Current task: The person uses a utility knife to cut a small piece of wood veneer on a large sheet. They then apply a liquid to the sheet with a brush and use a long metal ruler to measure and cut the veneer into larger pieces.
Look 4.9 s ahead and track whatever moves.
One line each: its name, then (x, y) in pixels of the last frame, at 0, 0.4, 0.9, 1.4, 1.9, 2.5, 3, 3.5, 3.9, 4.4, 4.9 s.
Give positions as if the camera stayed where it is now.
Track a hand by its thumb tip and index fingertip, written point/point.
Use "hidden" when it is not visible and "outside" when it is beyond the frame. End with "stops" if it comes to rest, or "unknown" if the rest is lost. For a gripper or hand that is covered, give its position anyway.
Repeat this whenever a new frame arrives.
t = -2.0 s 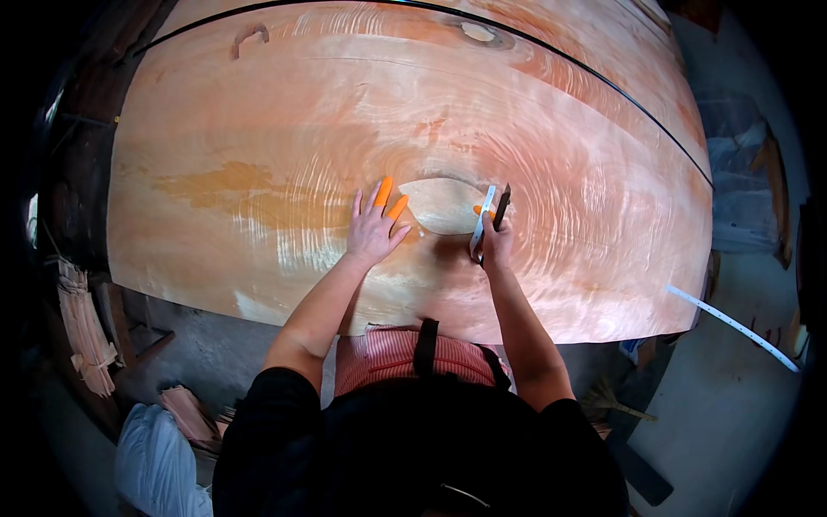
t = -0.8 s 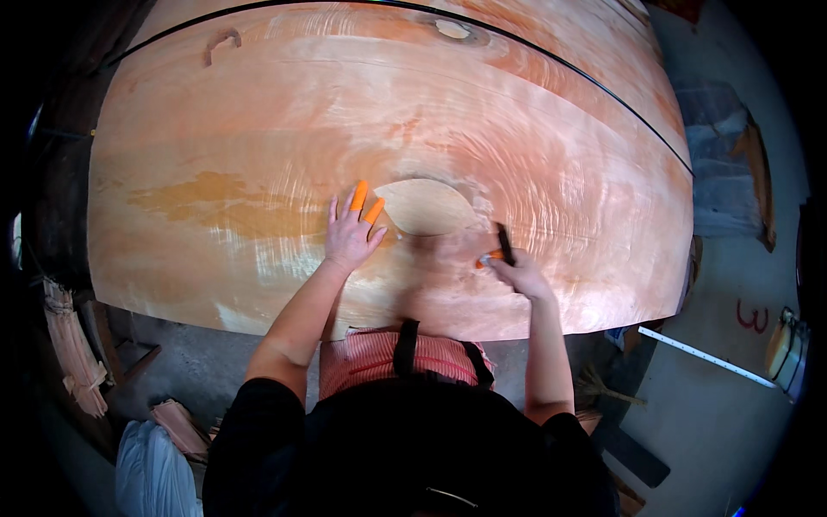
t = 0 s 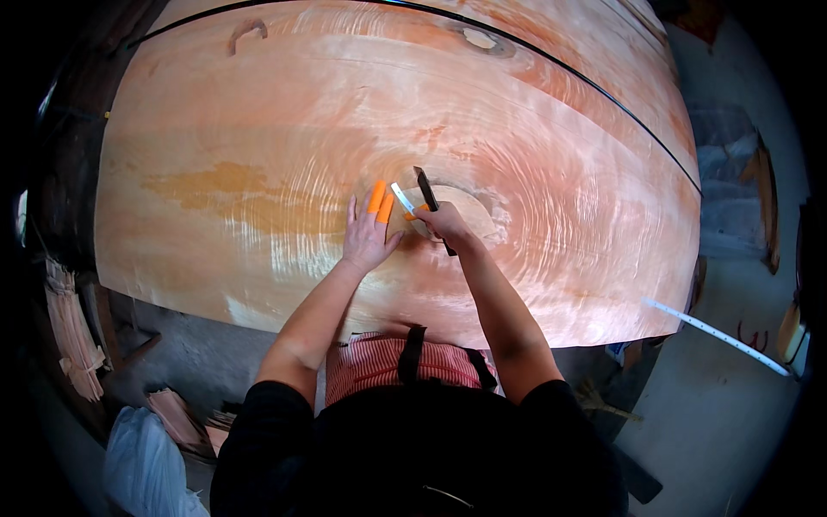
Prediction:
black utility knife: (430, 202) (425, 205) (480, 210) (464, 214) (483, 200) (471, 214) (516, 227) (531, 266) (501, 244) (501, 259) (509, 230)
white tape strip: (404, 199) (413, 209) (471, 197) (458, 206) (478, 191) (468, 202) (512, 217) (526, 249) (495, 245) (500, 256) (479, 226)
left hand: (402, 231)/(392, 199) (405, 239)/(399, 200) (405, 240)/(400, 201) (420, 271)/(421, 233) (423, 271)/(420, 234) (423, 248)/(418, 212) unknown
right hand: (416, 212)/(415, 219) (429, 216)/(429, 224) (468, 206)/(463, 209) (452, 212)/(446, 215) (475, 188)/(468, 185) (460, 205)/(453, 205) (515, 211)/(506, 211) (518, 258)/(511, 263) (488, 240)/(486, 247) (495, 266)/(493, 272) (496, 240)/(494, 244)

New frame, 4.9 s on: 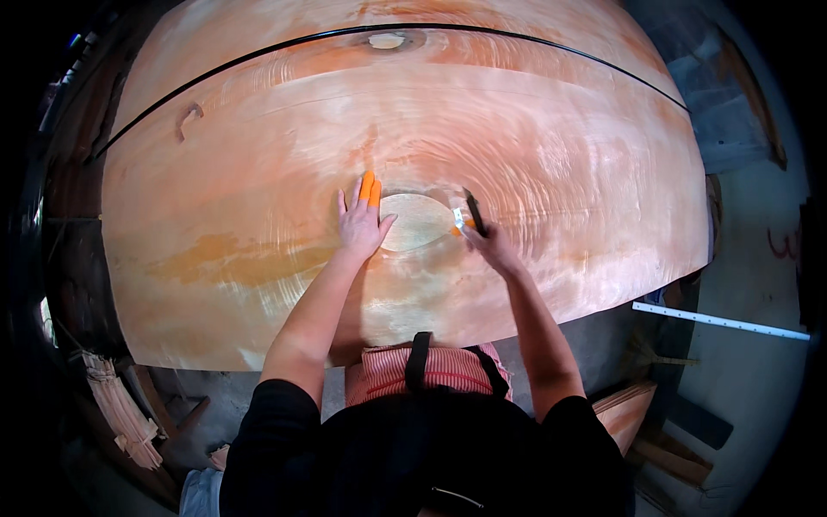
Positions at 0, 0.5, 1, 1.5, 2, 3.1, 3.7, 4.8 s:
black utility knife: (476, 216) (428, 204) (450, 196) (421, 237) (418, 242) (476, 279) (476, 276) (354, 356)
white tape strip: (438, 223) (405, 200) (433, 206) (397, 237) (397, 245) stops
left hand: (393, 215)/(377, 183) (388, 214)/(386, 193) (396, 212)/(399, 197) (388, 260)/(377, 228) (391, 263)/(393, 236) (261, 304)/(234, 290) (263, 333)/(235, 314) (256, 413)/(252, 406)
right hand: (465, 230)/(465, 234) (414, 211)/(413, 215) (447, 211)/(446, 218) (407, 243)/(410, 256) (405, 247)/(408, 260) (480, 291)/(482, 280) (476, 288)/(485, 288) (354, 365)/(353, 353)

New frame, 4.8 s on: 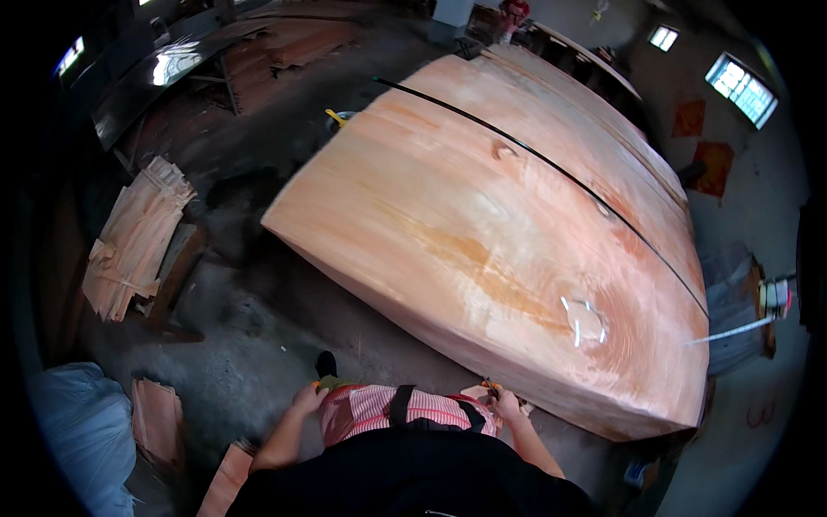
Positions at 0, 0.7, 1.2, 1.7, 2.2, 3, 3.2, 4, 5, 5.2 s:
black utility knife: (494, 390) (379, 291) (380, 228) (388, 231) (387, 228) (385, 222) (386, 226) (380, 426) (486, 453) (494, 451)
yellow-handled brush: (336, 118) (336, 118) (336, 118) (336, 118) (334, 133) (329, 136) (325, 125) (413, 176) (560, 247) (568, 248)
left hand: (328, 391)/(318, 383) (241, 324)/(240, 325) (243, 248)/(241, 252) (302, 134)/(301, 127) (326, 129)/(320, 128) (322, 132)/(316, 134) (309, 126)/(306, 133) (395, 170)/(391, 176) (561, 250)/(559, 255) (566, 250)/(564, 255)
right hand: (490, 397)/(491, 389) (376, 298)/(375, 289) (373, 231)/(370, 235) (385, 226)/(378, 230) (384, 224)/(374, 229) (380, 218)/(368, 224) (379, 221)/(366, 227) (376, 418)/(367, 418) (476, 450)/(466, 454) (484, 449)/(476, 451)

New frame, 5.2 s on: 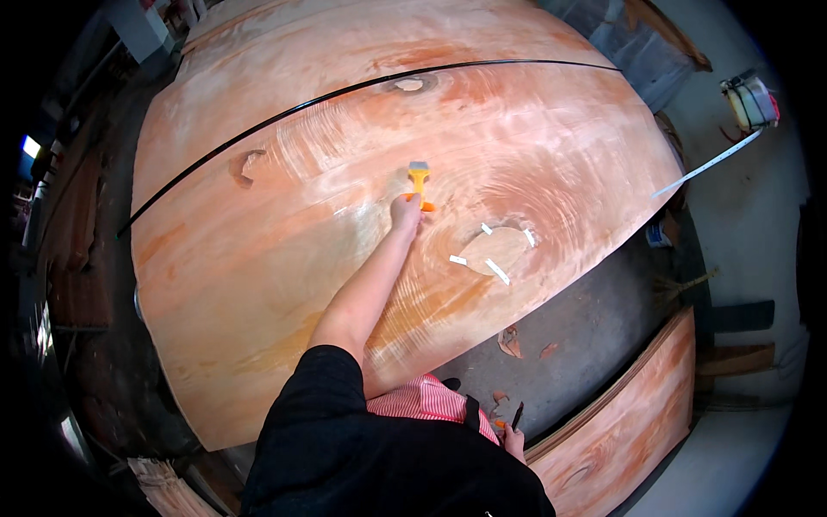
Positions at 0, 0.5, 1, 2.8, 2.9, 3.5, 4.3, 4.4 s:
black utility knife: (517, 417) (495, 413) (469, 437) (392, 463) (393, 461) (472, 458) hidden hidden
yellow-handled brush: (419, 182) (256, 261) (168, 365) (136, 306) (136, 304) (244, 292) (432, 180) (450, 174)
left hand: (417, 194)/(419, 198) (262, 266)/(267, 269) (173, 377)/(181, 374) (136, 329)/(142, 325) (136, 328)/(142, 324) (232, 302)/(241, 302) (439, 188)/(442, 190) (454, 180)/(457, 183)
right hand: (507, 423)/(503, 430) (488, 420)/(484, 422) (463, 444)/(466, 448) (384, 471)/(386, 472) (386, 470)/(387, 471) (465, 464)/(464, 466) (563, 420)/(560, 423) (583, 401)/(578, 404)

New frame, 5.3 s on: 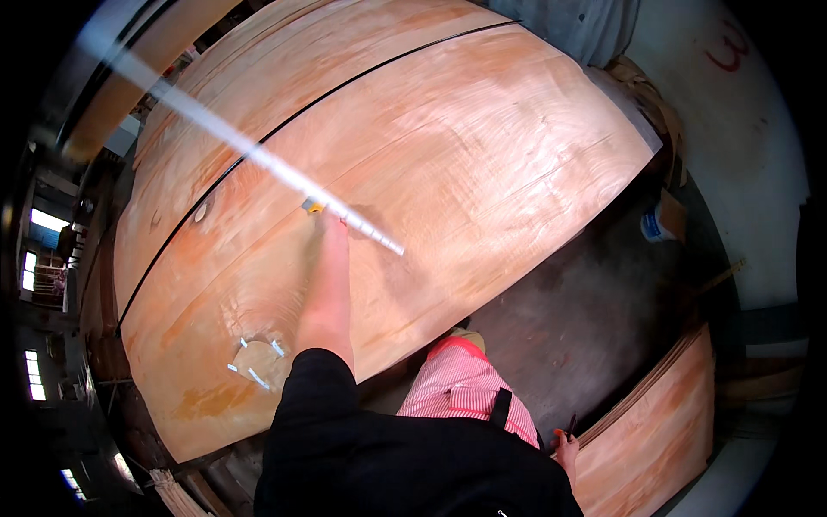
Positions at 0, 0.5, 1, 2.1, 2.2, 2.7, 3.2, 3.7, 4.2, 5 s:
black utility knife: (571, 428) (576, 419) (586, 379) (511, 361) (479, 376) (302, 427) (218, 429) (184, 420) (190, 424) (184, 432)
yellow-handled brush: (317, 208) (402, 154) (407, 158) (290, 475) (293, 482) (286, 512) outside outside (175, 485) (140, 378)
left hand: (339, 202)/(342, 203) (413, 158)/(416, 158) (399, 165)/(405, 170) (305, 482)/(307, 478) (307, 487)/(310, 483) (300, 516)/(301, 511) outside outside (184, 494)/(187, 491) (143, 387)/(146, 387)
right hand: (561, 435)/(556, 436) (568, 421)/(566, 427) (580, 385)/(577, 387) (510, 373)/(516, 373) (481, 386)/(489, 385) (303, 434)/(309, 429) (218, 426)/(218, 427) (183, 418)/(179, 415) (190, 423)/(183, 416) (184, 435)/(182, 426)

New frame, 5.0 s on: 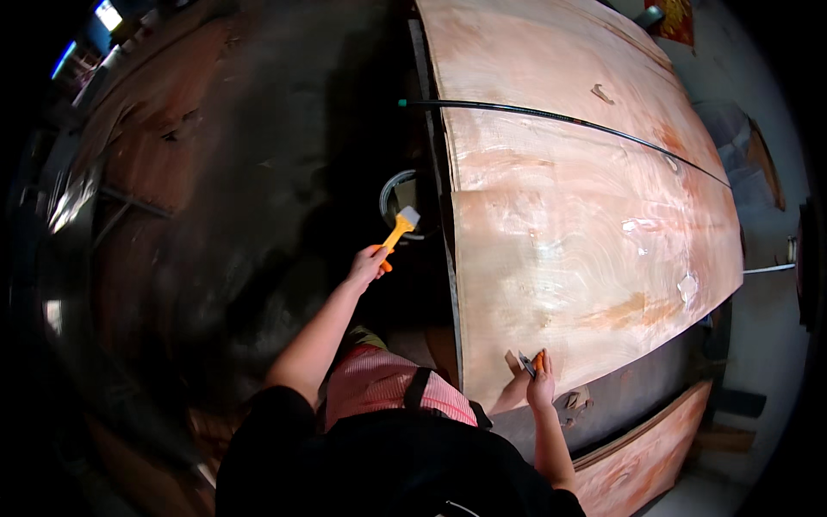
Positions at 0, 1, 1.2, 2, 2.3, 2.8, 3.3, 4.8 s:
black utility knife: (529, 366) (452, 252) (469, 248) (496, 441) (467, 437) (475, 396) (486, 422) outside
long black rod: (594, 127) (576, 187) (604, 243) (425, 320) (426, 305) (430, 319) (408, 409) outside
large patched veneer sheet: (601, 271) (601, 271) (601, 271) (622, 330) (622, 342) (623, 351) (637, 369) (603, 512)
left hand: (385, 251)/(390, 255) (429, 188)/(421, 185) (413, 267)/(409, 263) (413, 349)/(406, 345) (428, 337)/(421, 336) (440, 350)/(434, 348) (437, 407)/(440, 403) (510, 467)/(503, 469)
right hand: (538, 369)/(540, 353) (469, 260)/(475, 241) (441, 228)/(441, 211) (504, 430)/(506, 422) (472, 430)/(476, 421) (465, 393)/(471, 386) (477, 412)/(486, 416) outside

